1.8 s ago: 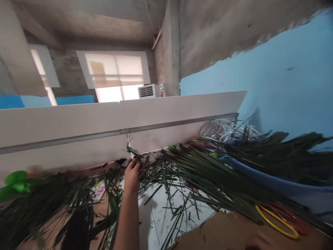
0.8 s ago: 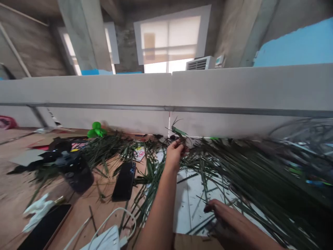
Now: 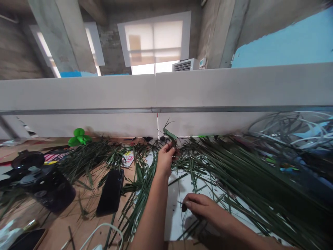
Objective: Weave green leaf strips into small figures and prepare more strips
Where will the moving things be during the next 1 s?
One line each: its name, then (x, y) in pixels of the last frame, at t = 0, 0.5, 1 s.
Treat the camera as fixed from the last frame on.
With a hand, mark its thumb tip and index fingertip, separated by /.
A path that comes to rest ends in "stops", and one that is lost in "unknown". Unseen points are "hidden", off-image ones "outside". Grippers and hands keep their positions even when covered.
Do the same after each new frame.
small woven green leaf figure: (170, 135) (171, 135) (180, 137)
left hand: (178, 147)/(176, 142) (180, 147)/(178, 143) (186, 150)/(182, 145)
right hand: (184, 201)/(185, 213) (187, 204)/(189, 213) (198, 188)/(193, 185)

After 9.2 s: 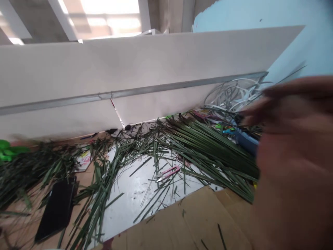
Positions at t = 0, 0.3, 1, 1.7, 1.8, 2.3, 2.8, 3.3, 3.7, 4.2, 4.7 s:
long green palm leaf: hidden hidden (178, 141) (177, 160) (177, 158) (152, 147) (147, 159) (154, 174) (158, 177) (158, 170) (165, 163)

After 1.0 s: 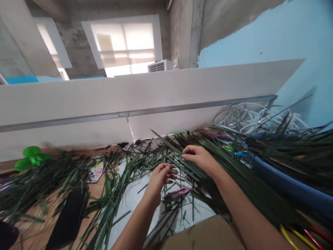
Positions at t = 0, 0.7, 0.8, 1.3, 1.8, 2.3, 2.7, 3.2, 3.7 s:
long green palm leaf: (188, 160) (187, 179) (187, 178) (162, 163) (158, 175) (164, 192) (167, 196) (167, 189) (175, 181)
left hand: (172, 165)/(173, 168) (180, 170)/(179, 173) (178, 168)/(177, 171) (145, 150)/(144, 153) (149, 155)/(150, 157) (162, 170)/(166, 171) (169, 177)/(169, 172) (167, 175)/(169, 175) (176, 179)/(173, 185)
right hand: (182, 155)/(182, 156) (188, 179)/(192, 183) (192, 180)/(196, 184) (194, 180)/(197, 183) (177, 174)/(176, 178) (163, 195)/(167, 197) (165, 192)/(167, 195) (167, 188)/(170, 191) (175, 175)/(177, 181)

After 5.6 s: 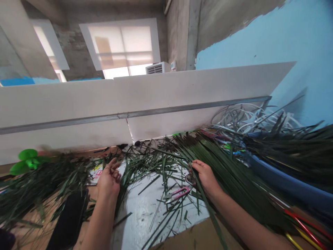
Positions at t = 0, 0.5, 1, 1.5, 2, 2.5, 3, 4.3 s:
long green palm leaf: (195, 174) (203, 176) (206, 180) (184, 179) (177, 180) (179, 180) (182, 182) (188, 182)
left hand: (112, 163)/(115, 161) (94, 164)/(96, 163) unknown
right hand: (190, 163)/(192, 166) (197, 161)/(198, 164) (203, 156)/(203, 159) (182, 168)/(187, 172) (178, 178)/(180, 179) (179, 178)/(181, 180) (182, 173)/(184, 176) (195, 159)/(197, 162)

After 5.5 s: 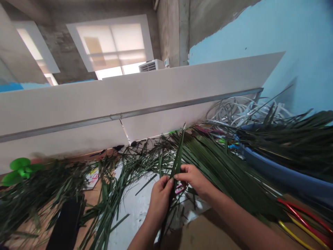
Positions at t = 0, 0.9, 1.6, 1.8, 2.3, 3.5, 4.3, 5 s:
long green palm leaf: (173, 179) (177, 177) (177, 176) (177, 176) (176, 179) (175, 176) (181, 180) (184, 181)
left hand: (176, 178)/(174, 187) (175, 183)/(176, 192) (176, 182)/(177, 185) (175, 182)/(174, 189) (176, 183)/(173, 189) (174, 182)/(175, 189) (180, 185)/(177, 195) (181, 187)/(176, 196)
right hand: (175, 177)/(175, 178) (177, 174)/(177, 173) (178, 174)/(177, 171) (178, 174)/(176, 170) (180, 170)/(180, 167) (176, 175)/(176, 175) (183, 163)/(184, 165) (191, 156)/(194, 158)

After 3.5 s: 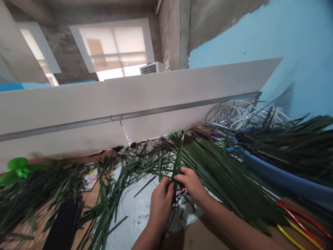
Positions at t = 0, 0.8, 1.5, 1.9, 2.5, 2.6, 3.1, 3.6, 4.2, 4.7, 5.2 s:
long green palm leaf: (175, 178) (180, 182) (183, 183) (182, 184) (175, 184) (175, 185) (172, 182) (172, 181) (171, 183) stops
left hand: (173, 184)/(174, 191) (179, 187)/(176, 197) (181, 189)/(175, 199) (181, 188)/(177, 197) (174, 185)/(173, 189) (176, 186)/(174, 189) (175, 183)/(172, 185) (175, 182)/(171, 186) (175, 185)/(173, 184) (170, 180)/(167, 180) (172, 183)/(169, 185)
right hand: (175, 177)/(176, 177) (182, 165)/(184, 167) (191, 158)/(193, 161) (188, 157)/(190, 160) (176, 171)/(177, 173) (176, 170)/(176, 172) (177, 168)/(177, 172) (174, 179)/(173, 175) (175, 174)/(175, 176) (171, 179)/(174, 182) (172, 175)/(175, 178)

